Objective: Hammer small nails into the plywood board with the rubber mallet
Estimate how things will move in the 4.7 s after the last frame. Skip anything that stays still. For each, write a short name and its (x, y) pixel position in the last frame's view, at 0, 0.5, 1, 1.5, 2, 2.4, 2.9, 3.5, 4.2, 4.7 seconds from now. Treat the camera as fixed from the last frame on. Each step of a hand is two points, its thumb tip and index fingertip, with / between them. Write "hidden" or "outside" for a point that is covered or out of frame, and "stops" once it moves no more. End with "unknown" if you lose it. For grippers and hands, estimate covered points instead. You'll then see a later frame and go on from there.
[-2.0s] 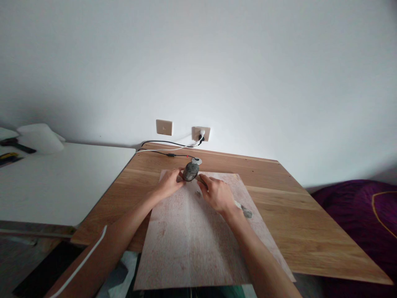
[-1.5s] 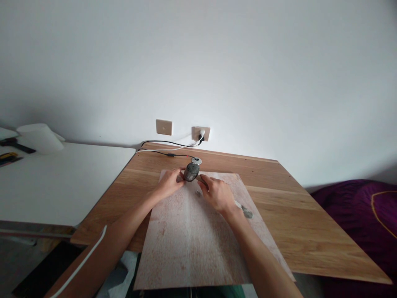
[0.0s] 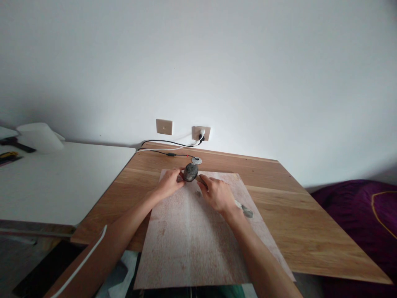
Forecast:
left hand: (182, 181)/(188, 171) (182, 181)/(187, 176) (182, 181)/(187, 176) (182, 181)/(187, 176) (183, 181)/(187, 177) (183, 181)/(187, 177) (183, 181)/(187, 175) (183, 181)/(187, 177) stops

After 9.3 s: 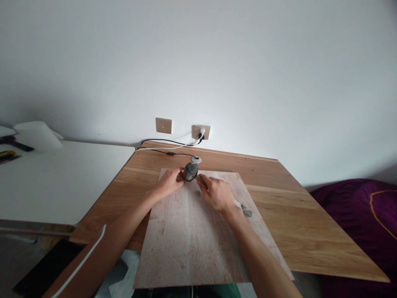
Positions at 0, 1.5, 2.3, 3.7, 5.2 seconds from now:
rubber mallet with dark head: (191, 172) (211, 171) stops
small metal nail: hidden hidden (197, 192) (194, 177) (192, 178)
left hand: (182, 181)/(188, 172) (188, 183)/(195, 179) (195, 192)/(197, 194) (191, 179)/(195, 179) (189, 180)/(195, 175)
right hand: (199, 183)/(199, 182) (218, 181)/(217, 179) stops

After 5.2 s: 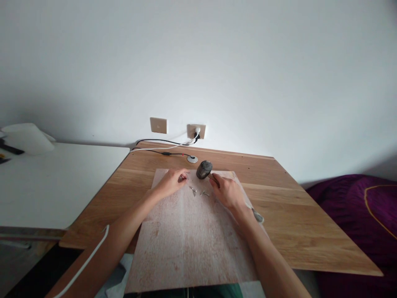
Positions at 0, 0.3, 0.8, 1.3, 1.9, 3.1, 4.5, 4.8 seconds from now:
rubber mallet with dark head: (205, 171) (194, 172) stops
right hand: (211, 180)/(211, 180) (202, 183)/(201, 180) stops

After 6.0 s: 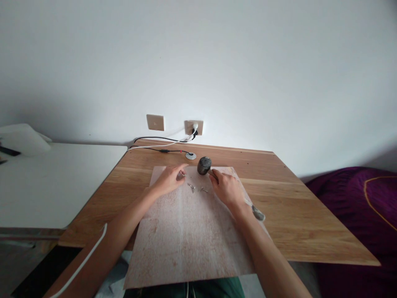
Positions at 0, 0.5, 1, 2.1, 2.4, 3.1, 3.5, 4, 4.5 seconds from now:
small metal nail: hidden (193, 187) (191, 174) stops
left hand: (183, 178)/(190, 167) (192, 186)/(194, 189) (191, 174)/(191, 176) (192, 176)/(189, 176) (190, 176)/(190, 177) (192, 177)/(191, 177) (190, 177)/(193, 171) (189, 177)/(193, 165) (189, 176)/(193, 166)

